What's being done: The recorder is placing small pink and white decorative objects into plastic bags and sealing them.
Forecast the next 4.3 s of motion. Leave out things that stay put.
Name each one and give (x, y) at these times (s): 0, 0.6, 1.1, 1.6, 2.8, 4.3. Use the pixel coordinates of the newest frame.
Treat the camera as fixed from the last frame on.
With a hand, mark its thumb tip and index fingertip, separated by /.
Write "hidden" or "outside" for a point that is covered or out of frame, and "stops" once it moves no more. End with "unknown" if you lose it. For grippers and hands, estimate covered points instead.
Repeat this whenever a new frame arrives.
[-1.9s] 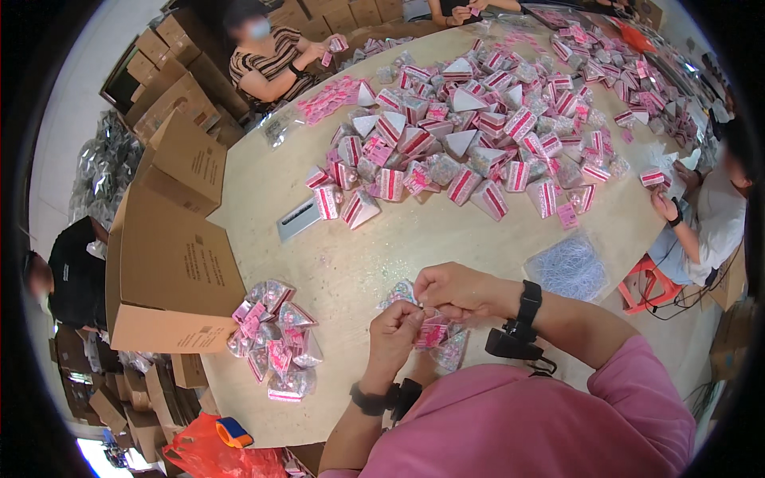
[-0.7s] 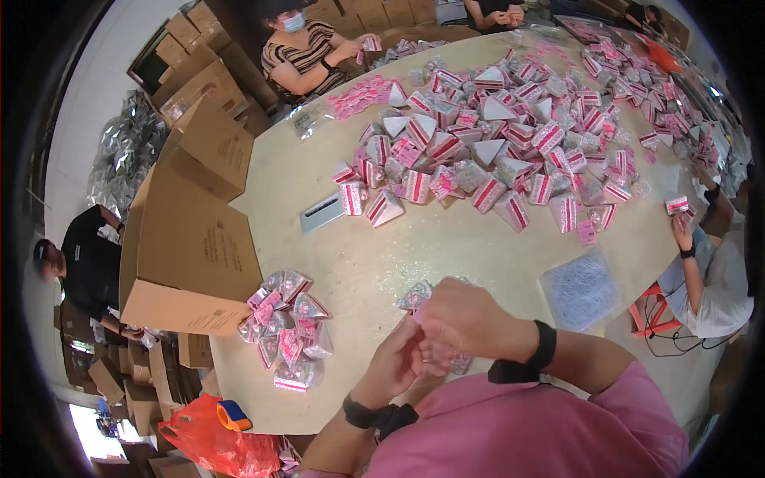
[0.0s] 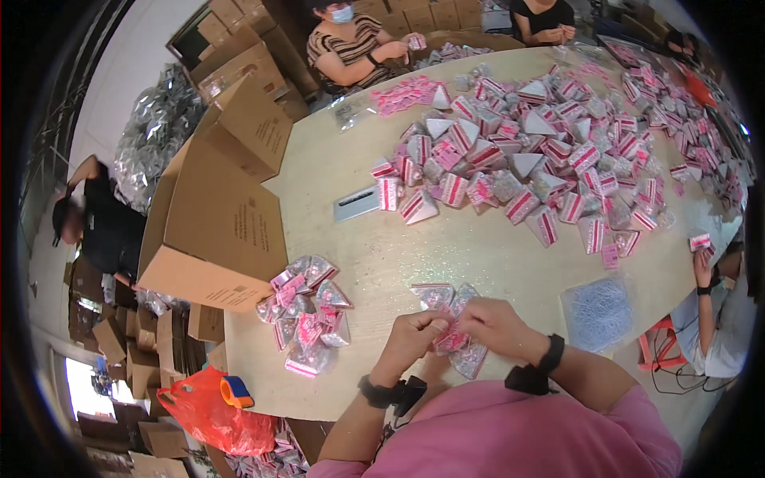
tied bundle of glittery triangular packets: (451, 327) (452, 326) (451, 326) (451, 332) (446, 339) (321, 271)
left hand: (443, 321)/(448, 317) (437, 313)/(438, 319) (432, 319)/(432, 323) (428, 314)/(430, 321) (414, 323)/(418, 329) (506, 367)/(507, 360)
right hand: (462, 327)/(471, 327) (444, 322)/(446, 318) (447, 310)/(447, 313) (441, 319)/(437, 317) (468, 301)/(466, 304) (615, 327)/(631, 316)

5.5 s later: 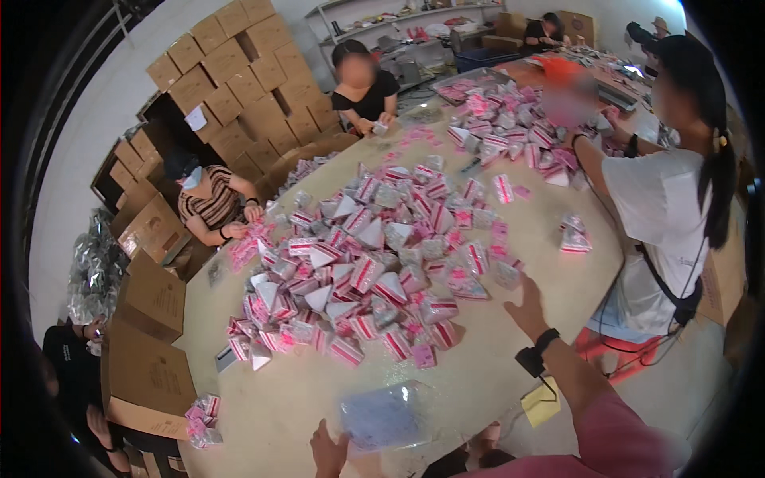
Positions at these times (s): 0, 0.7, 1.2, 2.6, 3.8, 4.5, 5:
clear plastic bag of pale blue strings: (382, 416) (387, 400) (387, 400) (398, 417) (479, 455) (467, 414) (429, 412)
small cluster of pink striped packets: hidden hidden hidden hidden (294, 465) (256, 434) (243, 424)
pink striped cake-slice packet: (504, 274) (504, 274) (502, 269) (465, 234) hidden hidden hidden
left hand: (350, 431)/(332, 417) (406, 329)/(415, 304) (376, 334)/(385, 309) (365, 436)/(362, 430) outside/(410, 476) (272, 441)/(250, 433) (312, 386)/(301, 369)
right hand: (508, 307)/(524, 274) (433, 274)/(449, 247) (487, 251)/(501, 226) (515, 360)/(512, 358) (522, 425)/(512, 415) (526, 392)/(520, 380) (488, 398)/(486, 387)

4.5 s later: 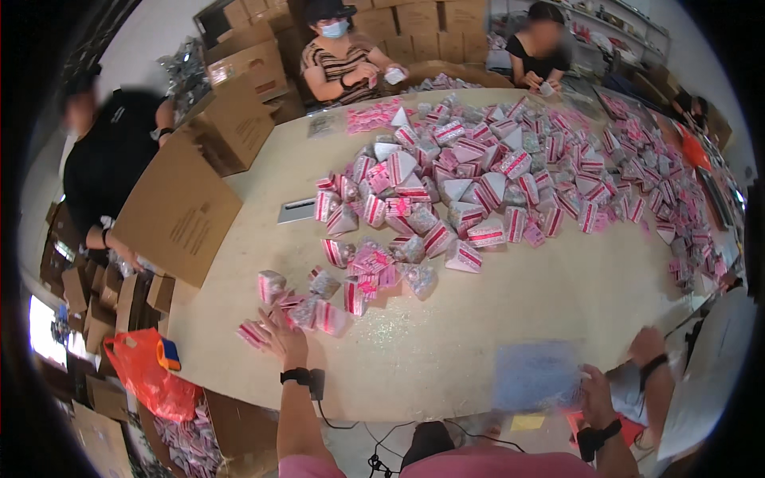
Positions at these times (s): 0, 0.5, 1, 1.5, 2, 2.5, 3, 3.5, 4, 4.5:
clear plastic bag of pale blue strings: (538, 375) (508, 362) (448, 305) stops
bunch of pink and white packets with pink tags: hidden hidden hidden hidden hidden (664, 226) (656, 237) (664, 235) (665, 171) (359, 228)
bunch of pink and white packets with pink tags: hidden hidden hidden (673, 233) (673, 233) (663, 237) (658, 237) (676, 228) (707, 212) (517, 248)
small cluster of pink striped packets: (293, 308) (270, 297) stops
left hand: (305, 323)/(284, 304) (388, 280)/(386, 257) (397, 245)/(396, 210) (646, 248)/(630, 236) (674, 230)/(661, 233) (662, 230)/(647, 225) (661, 248)/(665, 229) (670, 218)/(669, 219) (674, 145)/(673, 149) (333, 174)/(351, 180)
right hand: (583, 380)/(581, 367) (552, 370)/(551, 360) (572, 275)/(574, 269) (684, 230)/(686, 226) (701, 219)/(709, 220) (681, 214)/(685, 209) (673, 237)/(680, 219) (704, 203)/(702, 207) (728, 173)/(724, 173) (571, 168)/(552, 183)

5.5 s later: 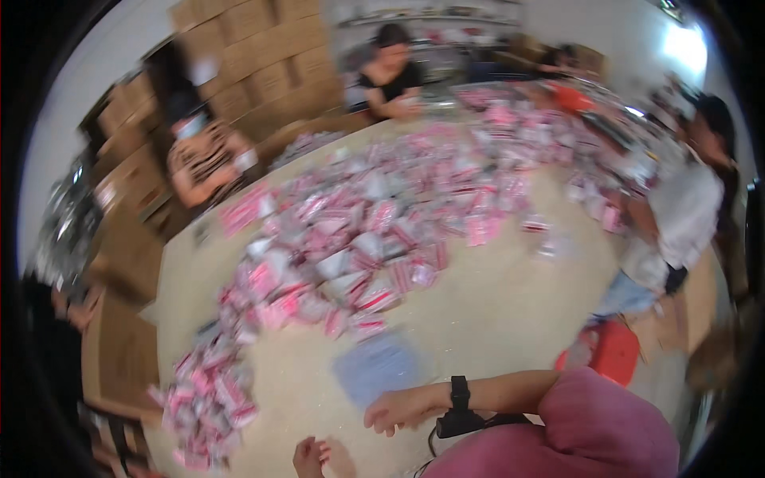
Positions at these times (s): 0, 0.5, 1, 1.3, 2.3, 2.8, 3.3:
left hand: (320, 446)/(313, 438) (352, 395)/(337, 390) (367, 396)/(354, 392) (431, 367)/(407, 353) (533, 336)/(521, 318) (413, 437)/(405, 427) (311, 458)/(306, 456)
right hand: (378, 429)/(374, 431) (539, 320)/(531, 322) (581, 256)/(578, 248) (548, 248)/(557, 232) (573, 273)/(571, 261) (259, 388)/(242, 376) (477, 405)/(468, 402)

